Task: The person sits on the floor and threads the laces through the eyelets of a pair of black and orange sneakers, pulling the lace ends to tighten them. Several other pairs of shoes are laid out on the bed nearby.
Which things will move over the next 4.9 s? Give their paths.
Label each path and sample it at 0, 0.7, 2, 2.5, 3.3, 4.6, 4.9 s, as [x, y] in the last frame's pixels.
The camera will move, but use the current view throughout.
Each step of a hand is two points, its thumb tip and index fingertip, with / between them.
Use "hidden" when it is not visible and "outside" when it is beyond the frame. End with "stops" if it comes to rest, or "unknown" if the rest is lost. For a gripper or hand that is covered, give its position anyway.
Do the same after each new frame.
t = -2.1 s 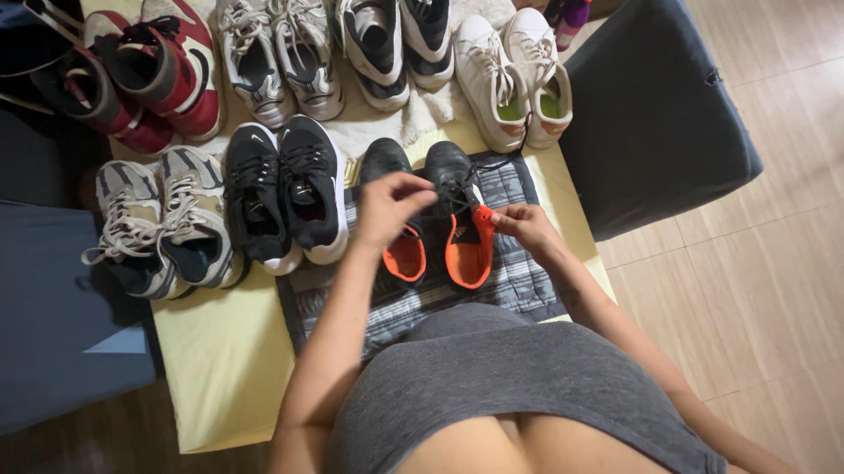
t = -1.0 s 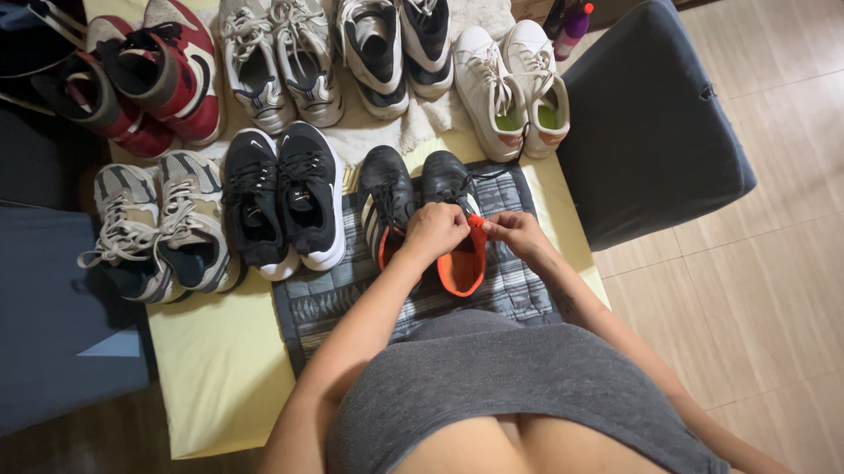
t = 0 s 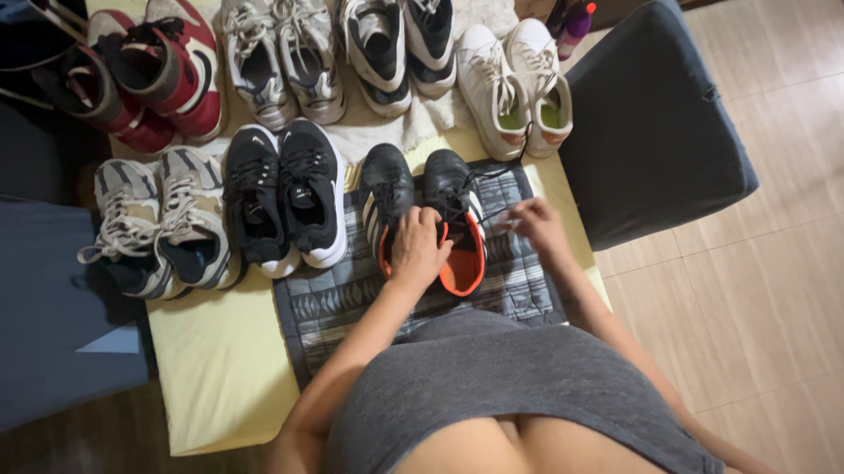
black shoelace: [472, 216] [484, 215] [461, 217] [464, 208] [460, 203] [464, 205] [464, 208]
left hand: [451, 243]/[438, 218] [450, 247]/[433, 235] [450, 233]/[448, 217] [464, 228]/[460, 225] [460, 231]/[456, 232] [463, 230]/[456, 227] [451, 237]/[451, 213]
right hand: [521, 206]/[518, 209] [633, 168]/[632, 168] [481, 229]/[484, 218] [484, 222]/[483, 226] [477, 231]/[481, 230] [477, 229]/[476, 221] [483, 225]/[483, 223]

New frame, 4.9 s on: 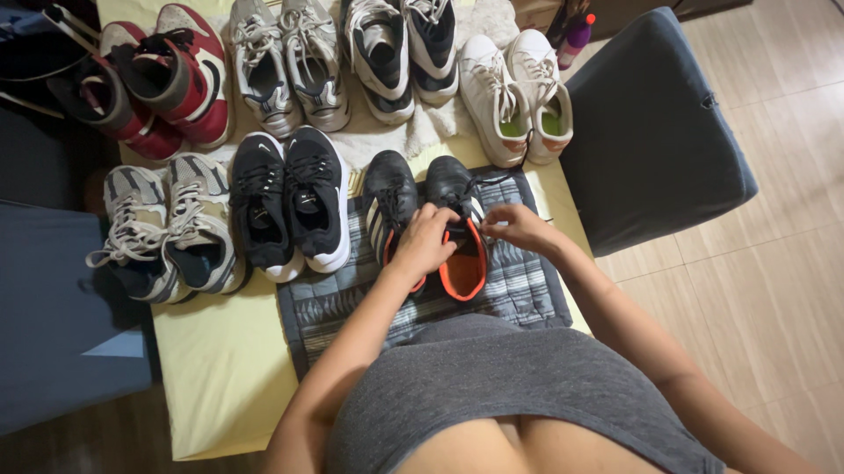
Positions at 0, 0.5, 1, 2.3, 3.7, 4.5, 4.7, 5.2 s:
black shoelace: [467, 215] [466, 221] [473, 222] [464, 204] [447, 195] [447, 198] [446, 198] [438, 205]
left hand: [453, 243]/[454, 219] [444, 243]/[437, 227] [441, 239]/[433, 229] [443, 243]/[437, 232] [435, 180]/[426, 161] [359, 170]/[360, 173] [357, 171]/[359, 173] [379, 179]/[376, 170]
right hand: [485, 231]/[485, 229] [493, 237]/[494, 239] [531, 245]/[534, 239] [485, 172]/[483, 175] [442, 173]/[438, 177] [462, 200]/[458, 193] [455, 200]/[453, 194] [427, 198]/[425, 199]

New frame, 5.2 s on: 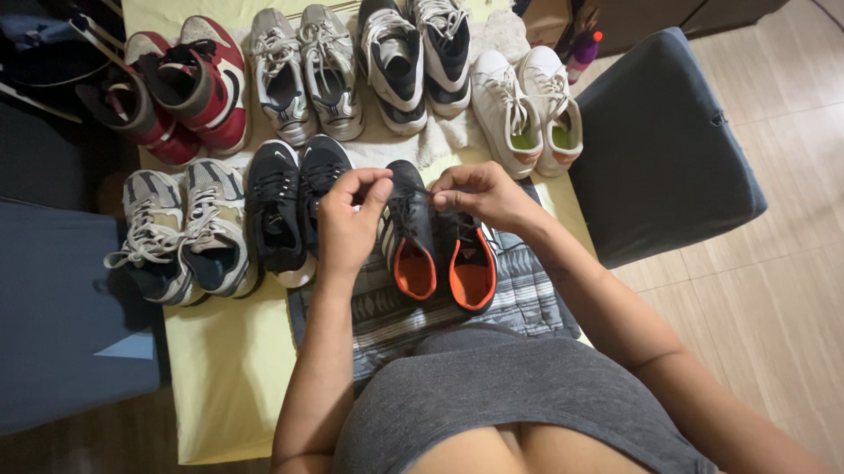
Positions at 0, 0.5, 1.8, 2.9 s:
black shoelace: [448, 208] [454, 216] [477, 205] [467, 210]
left hand: [391, 181]/[389, 172] [433, 204]/[434, 206] [398, 213]/[398, 212] [455, 208]/[450, 204]
right hand: [437, 201]/[435, 202] [438, 216]/[439, 212] [562, 169]/[560, 164] [478, 208]/[477, 208]

